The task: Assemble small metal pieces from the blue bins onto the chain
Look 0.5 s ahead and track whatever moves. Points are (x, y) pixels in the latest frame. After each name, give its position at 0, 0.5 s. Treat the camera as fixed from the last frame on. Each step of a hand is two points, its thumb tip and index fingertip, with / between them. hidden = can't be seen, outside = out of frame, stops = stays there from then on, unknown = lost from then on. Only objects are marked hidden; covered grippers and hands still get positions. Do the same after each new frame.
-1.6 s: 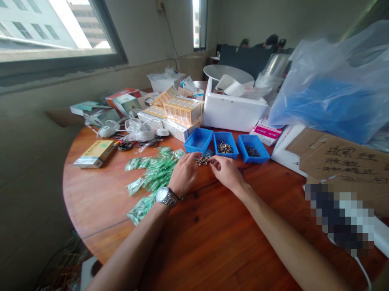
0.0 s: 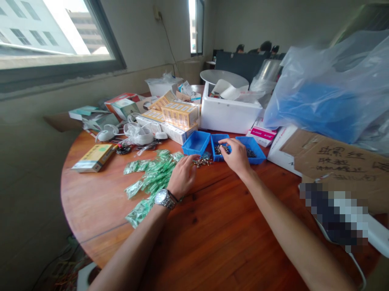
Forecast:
right hand: (222, 147)/(218, 144) (200, 168)/(197, 167)

